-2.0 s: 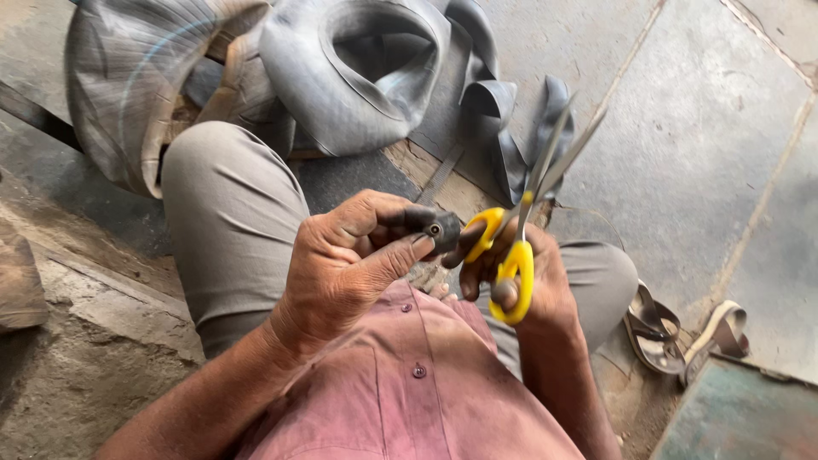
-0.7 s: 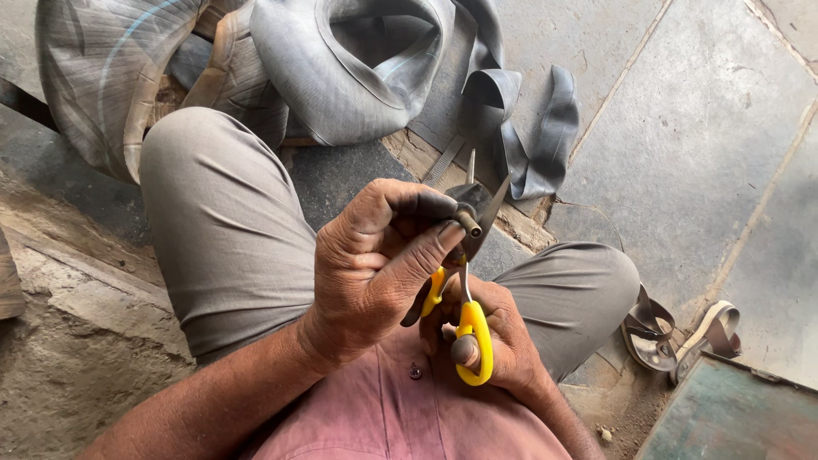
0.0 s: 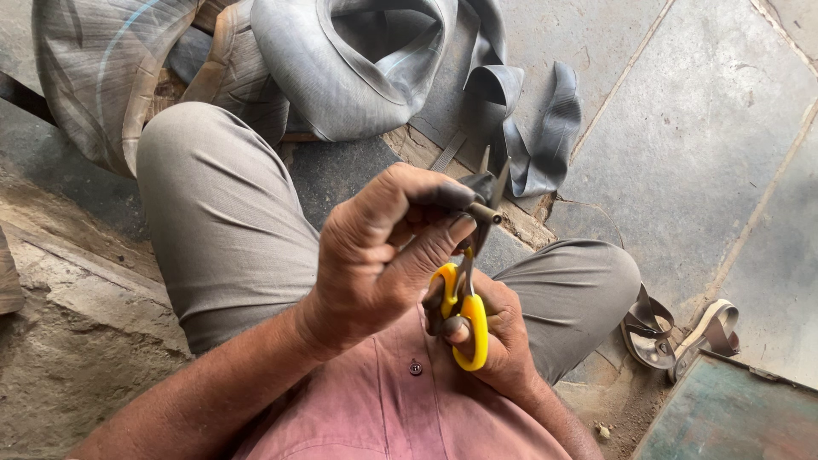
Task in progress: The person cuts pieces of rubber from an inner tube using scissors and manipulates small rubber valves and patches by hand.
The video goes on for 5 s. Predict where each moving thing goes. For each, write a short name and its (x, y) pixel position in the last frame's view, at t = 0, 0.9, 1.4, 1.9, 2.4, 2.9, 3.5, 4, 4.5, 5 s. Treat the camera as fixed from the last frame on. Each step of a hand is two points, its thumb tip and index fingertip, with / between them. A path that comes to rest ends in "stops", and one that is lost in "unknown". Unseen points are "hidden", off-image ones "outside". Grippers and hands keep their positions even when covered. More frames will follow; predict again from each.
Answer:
yellow-handled scissors: (468, 262) (473, 265) (478, 269) (474, 264) (470, 258) (473, 266) (473, 254) (472, 261) (474, 235) (475, 245)
tube valve with rubber base: (481, 207) (476, 218) (485, 235) (477, 223) (474, 214) (466, 226) (475, 210) (464, 221) (475, 191) (474, 209)
left hand: (463, 228)/(461, 202) (474, 235)/(475, 212) (481, 258)/(489, 236) (464, 240)/(475, 214) (454, 220)/(461, 212) (453, 223)/(452, 226) (459, 210)/(472, 208) (448, 219)/(456, 225) (465, 213)/(455, 175) (474, 229)/(477, 204)
right hand: (450, 330)/(430, 296) (477, 352)/(439, 299) (487, 352)/(437, 294) (482, 345)/(449, 309) (444, 327)/(435, 261) (492, 352)/(445, 301) (458, 321)/(438, 266) (492, 343)/(444, 304) (461, 300)/(446, 269) (481, 317)/(445, 274)

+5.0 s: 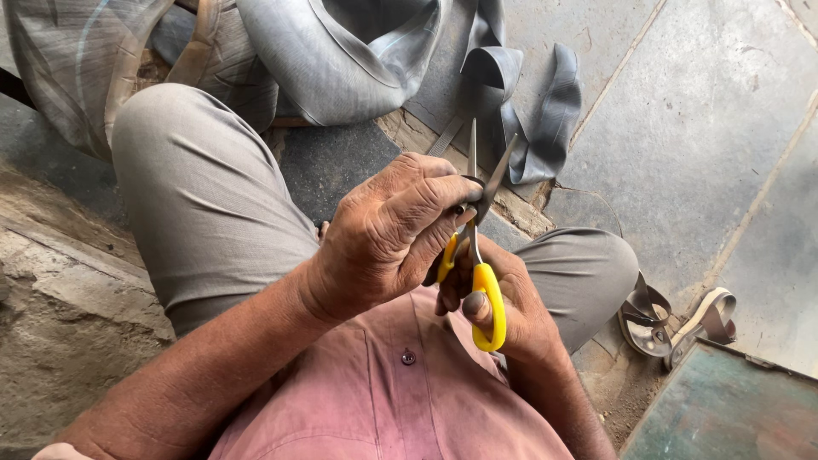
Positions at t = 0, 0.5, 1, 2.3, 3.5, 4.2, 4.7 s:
left hand: (471, 215)/(473, 189) (468, 197)/(467, 162) (455, 223)/(471, 191) (459, 211)/(477, 190) (461, 209)/(471, 181) (467, 207)/(485, 187) (470, 198)/(481, 177)
right hand: (477, 305)/(442, 262) (471, 313)/(443, 270) (476, 310)/(440, 262) (480, 307)/(444, 267) (481, 307)/(444, 274) (500, 300)/(452, 270) (489, 299)/(453, 272)

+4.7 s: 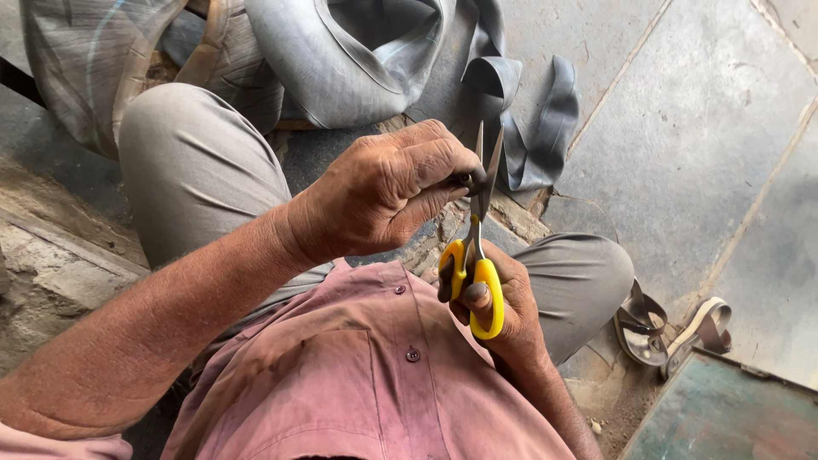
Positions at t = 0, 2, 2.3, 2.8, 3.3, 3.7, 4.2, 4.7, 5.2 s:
yellow-handled scissors: (476, 227) (459, 208) (491, 193) (698, 151) (704, 159) (655, 194) (669, 218) (643, 230) (637, 210)
long rubber strip: (506, 121) (506, 121) (506, 121) (506, 121) (495, 123) (554, 135) (548, 205) (515, 173) (514, 184)
left hand: (467, 195)/(478, 174) outside outside (507, 167)/(512, 160) (523, 193)/(515, 186) (546, 178)/(560, 160) (532, 220)/(549, 195) (510, 116)/(525, 113) (513, 98)/(534, 125)
right hand: (485, 295)/(449, 270) (453, 204)/(445, 213) (492, 191)/(477, 202) (700, 160)/(650, 148) (701, 164)/(655, 146) (650, 177)/(620, 179) (640, 229)/(613, 193) (608, 266)/(591, 222) (609, 223)/(608, 199)

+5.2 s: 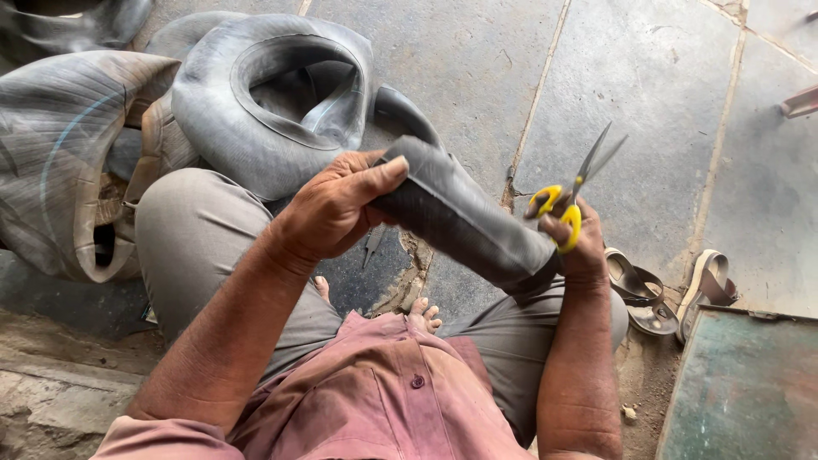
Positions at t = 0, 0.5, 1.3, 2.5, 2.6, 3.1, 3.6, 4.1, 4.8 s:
yellow-handled scissors: (571, 198) (492, 285) (444, 272) (456, 260) (457, 258) (460, 260) (463, 257) (469, 252) (478, 274)
long rubber strip: (454, 211) (419, 167) (458, 201) (479, 206) (481, 205) (483, 203) (484, 200) (491, 204) (486, 226)
left hand: (396, 160)/(427, 173) (410, 152)/(420, 135) (424, 184)/(431, 188) (446, 196)/(455, 212) (446, 196)/(455, 210) (456, 204)/(455, 223) (460, 204)/(460, 214) (468, 219)/(461, 224) (480, 206)/(466, 216)
right hand: (549, 218)/(545, 195) (509, 314)/(477, 290) (446, 313)/(421, 296) (456, 294)/(428, 291) (460, 294)/(430, 295) (457, 293)/(433, 287) (463, 289)/(437, 293) (478, 280)/(441, 288) (482, 325)/(455, 295)

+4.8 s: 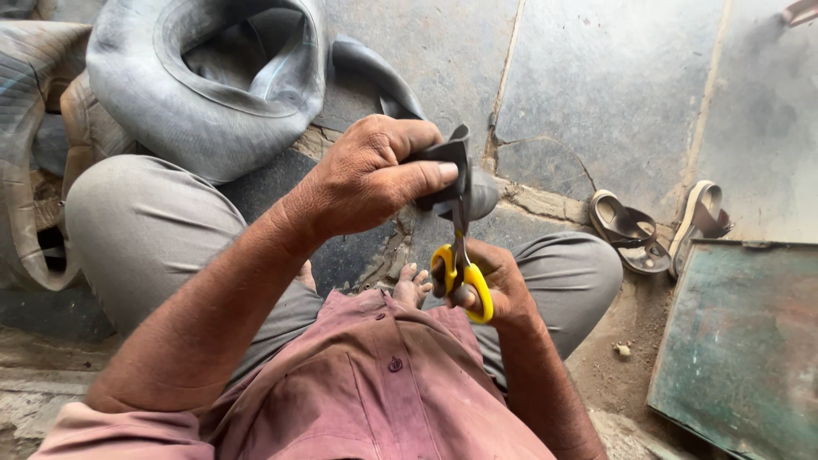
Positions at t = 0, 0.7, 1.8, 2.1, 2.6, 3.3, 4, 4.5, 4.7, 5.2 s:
yellow-handled scissors: (459, 243) (466, 235) (520, 214) (542, 179) (503, 176) (462, 220) (465, 225) (464, 223) (460, 225) (456, 229)
long rubber strip: (460, 192) (422, 217) (431, 217) (448, 83) (394, 4) stops
small black rubber patch: (441, 164) (452, 165) (472, 156) (482, 95) outside (445, 162) (448, 169) (441, 165) (440, 162) (435, 164)
left hand: (448, 172)/(435, 184) (462, 162)/(458, 170) (461, 165)/(475, 164) outside outside (445, 168)/(446, 170) (451, 179)/(448, 189) (443, 175)/(445, 181) (436, 168)/(438, 175) (440, 170)/(444, 171)
right hand: (466, 298)/(438, 267) (468, 293)/(445, 261) (516, 264)/(487, 240) (536, 199)/(506, 191) (484, 206)/(471, 193) (447, 276)/(424, 232) (458, 282)/(429, 242) (461, 285)/(433, 250) (454, 288)/(432, 256) (448, 286)/(431, 260)

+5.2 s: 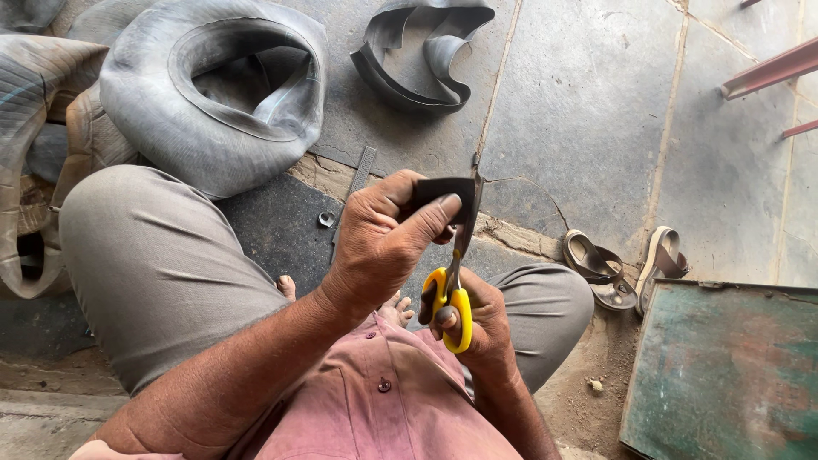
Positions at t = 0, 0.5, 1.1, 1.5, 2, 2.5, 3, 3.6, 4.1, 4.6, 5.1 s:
small black rubber patch: (445, 199) (452, 208) (441, 194) (451, 214) (440, 198) (441, 201) (444, 209) (445, 222) (439, 204) (426, 184) (443, 221)
left hand: (450, 206)/(453, 206) (457, 216)/(454, 220) (447, 198)/(449, 206) (457, 222)/(449, 231) (445, 204)/(445, 207) (450, 208)/(441, 216) (451, 217)/(441, 224) (449, 226)/(430, 236) (442, 210)/(441, 218) (432, 188)/(432, 199) (449, 225)/(450, 229)
right hand: (447, 316)/(428, 291) (462, 312)/(435, 283) (449, 317)/(429, 299) (474, 314)/(436, 283) (458, 324)/(440, 298) (453, 323)/(438, 296) (458, 317)/(439, 294) (453, 313)/(435, 287) (458, 313)/(441, 295) (451, 314)/(439, 299) (455, 314)/(427, 273)

